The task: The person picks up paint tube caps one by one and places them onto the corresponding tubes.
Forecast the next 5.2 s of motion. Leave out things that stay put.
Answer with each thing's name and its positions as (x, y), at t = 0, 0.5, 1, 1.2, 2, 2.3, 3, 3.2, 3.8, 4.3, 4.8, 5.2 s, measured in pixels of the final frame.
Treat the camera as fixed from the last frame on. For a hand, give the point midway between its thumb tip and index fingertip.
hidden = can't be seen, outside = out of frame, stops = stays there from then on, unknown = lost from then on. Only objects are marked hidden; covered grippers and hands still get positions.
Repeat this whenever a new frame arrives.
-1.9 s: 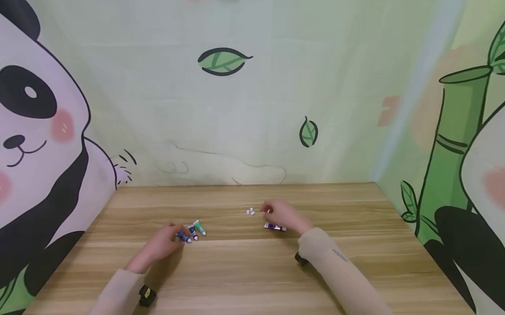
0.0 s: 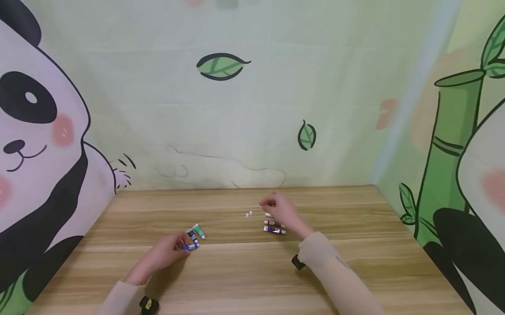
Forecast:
bright blue paint tube: (189, 248) (210, 220) (228, 207) (235, 206) (241, 213) (242, 214) stops
small white tube cap: (261, 205) (272, 202) (272, 202) (269, 202) (259, 212) (260, 213) (260, 215) (260, 217) hidden hidden hidden (261, 215)
left hand: (191, 242) (212, 218) (228, 204) (235, 205) (241, 209) (242, 211) (242, 214) stops
right hand: (258, 202) (269, 200) (268, 199) (266, 199) (257, 209) (257, 211) stops

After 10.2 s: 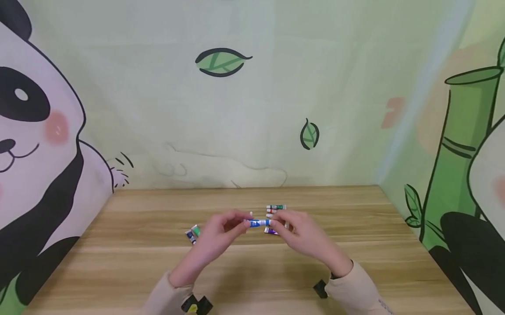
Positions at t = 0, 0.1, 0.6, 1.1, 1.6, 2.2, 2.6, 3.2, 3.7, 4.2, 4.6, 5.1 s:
bright blue paint tube: (259, 223) (261, 225) (266, 229) (273, 232) (275, 237) stops
left hand: (249, 216) (251, 217) (255, 222) (261, 226) (262, 228) (263, 231) (263, 231) (252, 226) (215, 214) (198, 226) (196, 234) (193, 237)
right hand: (266, 222) (268, 222) (273, 225) (278, 228) (280, 234) (281, 234) (281, 233) (280, 227) (266, 216) (253, 213) (246, 211) (244, 213)

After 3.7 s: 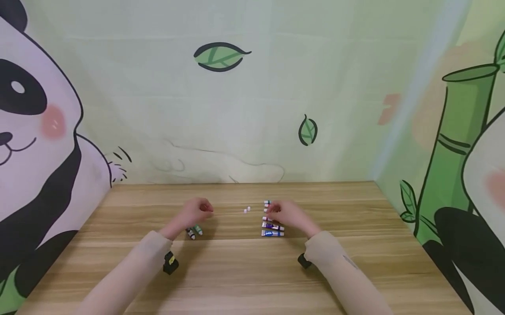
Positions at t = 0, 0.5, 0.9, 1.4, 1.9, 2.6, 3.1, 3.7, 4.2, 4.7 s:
dark navy paint tube: (190, 233) (190, 233) (189, 232) (188, 237) (182, 240) (175, 221) (183, 203) (201, 188) (217, 188) (224, 190)
small white tube cap: (245, 211) (245, 211) (245, 211) hidden hidden (249, 202) (247, 188) (240, 183) (233, 186) (237, 188)
left hand: (214, 209) (196, 221) (194, 228) (191, 231) (186, 235) (181, 219) (187, 202) (206, 189) (219, 189) (226, 190)
right hand: (264, 211) (251, 209) (244, 206) (242, 209) (240, 214) (245, 198) (244, 187) (239, 181) (232, 184) (236, 186)

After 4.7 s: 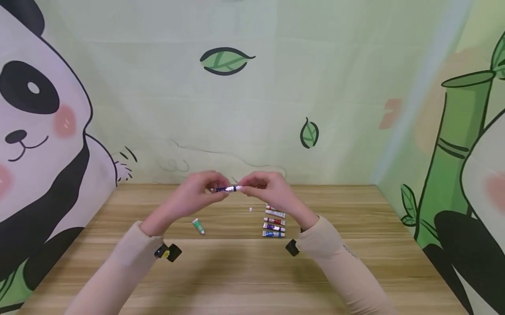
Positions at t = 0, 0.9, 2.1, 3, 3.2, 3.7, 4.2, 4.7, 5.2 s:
dark navy paint tube: (226, 189) (233, 194) (238, 193) (241, 195) (241, 195) (247, 193) (245, 192) (252, 189) (254, 203)
small white tube cap: (240, 187) (244, 191) (252, 193) (255, 194) (256, 195) hidden hidden hidden hidden
left hand: (229, 190) (235, 193) (242, 192) (245, 196) (245, 197) (242, 191) (244, 192) (245, 186) (251, 201)
right hand: (239, 185) (243, 189) (250, 190) (254, 195) (255, 194) (253, 191) (256, 194) (259, 190) (263, 204)

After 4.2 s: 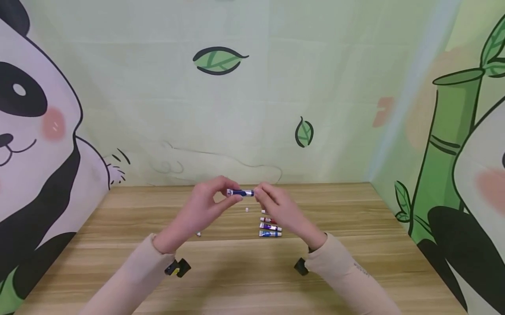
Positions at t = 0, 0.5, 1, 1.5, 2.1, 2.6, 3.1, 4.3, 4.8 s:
dark navy paint tube: (241, 192) (247, 189) (250, 203) (261, 227) (267, 241) stops
left hand: (240, 193) (240, 187) (247, 201) (258, 223) (259, 237) (260, 238) (259, 237) (250, 226) (224, 215)
right hand: (252, 194) (254, 190) (259, 204) (269, 224) (274, 237) (275, 239) (276, 238) (276, 234) (276, 219)

